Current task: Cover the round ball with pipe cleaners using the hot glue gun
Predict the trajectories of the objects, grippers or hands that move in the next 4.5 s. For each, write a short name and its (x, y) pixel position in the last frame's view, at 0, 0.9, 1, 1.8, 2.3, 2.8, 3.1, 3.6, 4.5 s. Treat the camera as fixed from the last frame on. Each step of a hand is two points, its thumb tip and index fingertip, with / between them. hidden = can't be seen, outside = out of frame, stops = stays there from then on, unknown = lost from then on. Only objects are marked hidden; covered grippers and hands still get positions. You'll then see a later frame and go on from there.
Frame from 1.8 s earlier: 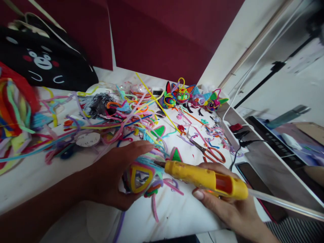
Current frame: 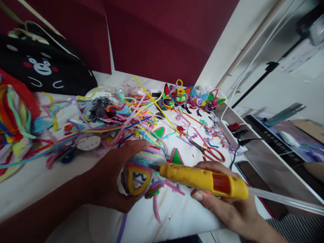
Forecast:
ball covered with colorful pipe cleaners: (143, 173) (141, 170) (141, 170) (142, 172) (140, 169) (139, 167) (140, 167) (142, 170) (140, 166)
yellow hot glue gun: (204, 180) (211, 181) (212, 181) (200, 179) (210, 180) (212, 179) (213, 178) (203, 180) (210, 174)
left hand: (140, 183)/(144, 144) (138, 179)/(141, 141) (137, 180)/(141, 141) (139, 182)/(138, 143) (137, 180)/(134, 139) (140, 180)/(136, 133) (141, 179)/(141, 138) (137, 180)/(136, 141) (143, 177)/(143, 138)
right hand: (191, 194)/(194, 171) (198, 195)/(202, 174) (199, 196)/(202, 175) (190, 194)/(193, 178) (197, 194)/(201, 172) (201, 192)/(202, 174) (201, 193)/(203, 176) (190, 195)/(194, 171) (201, 187)/(201, 180)

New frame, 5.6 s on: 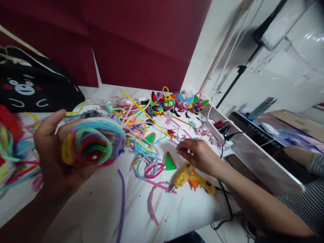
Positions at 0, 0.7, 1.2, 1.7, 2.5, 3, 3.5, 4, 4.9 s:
ball covered with colorful pipe cleaners: (94, 143) (102, 146) (100, 145) (108, 149) (124, 167) (123, 170) (122, 169) (122, 168) (116, 165)
long pale lilac pipe cleaner: hidden (156, 144) (165, 124) (177, 97) (136, 137) (139, 144) (143, 152) (143, 155) (134, 145)
left hand: (104, 162)/(60, 113) (111, 160)/(77, 116) (109, 156)/(76, 116) (115, 160)/(87, 117) (122, 180)/(113, 140) (124, 183)/(114, 145) (123, 183)/(117, 151) (124, 185)/(120, 152) (120, 182)/(107, 148)
right hand: (180, 152)/(177, 154) (159, 140)/(155, 142) (164, 113)/(160, 118) (181, 80)/(176, 86) (151, 140)/(148, 142) (152, 148)/(145, 151) (152, 164)/(149, 165) (151, 158)/(149, 158) (149, 160)/(140, 151)

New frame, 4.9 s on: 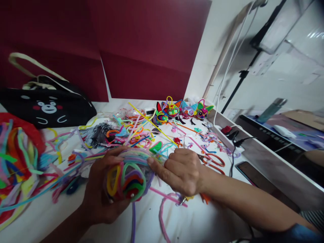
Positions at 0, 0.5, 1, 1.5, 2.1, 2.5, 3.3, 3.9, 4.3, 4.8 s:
ball covered with colorful pipe cleaners: (129, 177) (119, 167) (110, 160) (107, 158) (114, 159) (115, 161) (119, 161) (122, 162) (125, 161) (127, 160)
long pale lilac pipe cleaner: (145, 157) (139, 149) (130, 143) (127, 143) (134, 151) (136, 151) (138, 153) (138, 152) stops
left hand: (132, 193)/(121, 160) (113, 181)/(99, 152) (89, 167)/(93, 146) (88, 161)/(94, 148) (95, 157)/(106, 146) (93, 161)/(107, 146) (101, 163)/(104, 152) (103, 160)/(109, 151) (111, 159)/(117, 152) (112, 158)/(118, 149)
right hand: (159, 170)/(150, 162) (153, 167)/(144, 156) (147, 165)/(134, 155) (137, 167)/(127, 161) (134, 160)/(123, 155) (142, 163)/(131, 153) (139, 182)/(129, 170) (136, 180)/(132, 167) (138, 179)/(132, 164) (140, 176)/(134, 162)

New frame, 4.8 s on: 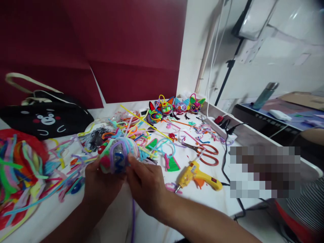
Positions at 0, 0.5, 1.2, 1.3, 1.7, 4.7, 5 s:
long pale lilac pipe cleaner: (130, 147) (130, 147) (129, 147) (129, 147) (128, 147) hidden (140, 148)
right hand: (130, 168)/(125, 157) (128, 170)/(125, 156) (129, 171)/(125, 157) (129, 171)/(125, 159) (127, 172)/(125, 160) (203, 179)/(204, 179) (204, 177)/(205, 184)

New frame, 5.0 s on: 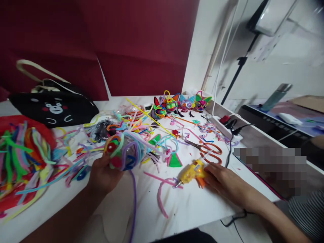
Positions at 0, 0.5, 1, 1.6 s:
ball covered with colorful pipe cleaners: (125, 151) (123, 156) (131, 166) (135, 174)
yellow hot glue gun: (195, 172) (219, 153) (207, 146) (200, 170)
long pale lilac pipe cleaner: (144, 142) (146, 152) (155, 171) (155, 177)
left hand: (111, 154)/(113, 140) (111, 166)/(114, 140) (124, 190)/(122, 152) (129, 203)/(128, 161)
right hand: (206, 175)/(207, 182) (227, 163)/(220, 160) (200, 159)/(201, 154) (195, 179)/(199, 163)

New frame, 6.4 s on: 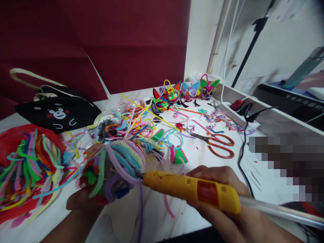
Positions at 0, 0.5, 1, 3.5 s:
ball covered with colorful pipe cleaners: hidden hidden (129, 171) (130, 161)
yellow hot glue gun: (191, 189) (213, 150) (205, 157) (209, 164)
long pale lilac pipe cleaner: hidden hidden (155, 173) (147, 155)
right hand: (196, 203)/(193, 187) (214, 161)/(216, 155) (212, 153)/(209, 147) (152, 176)/(142, 167)

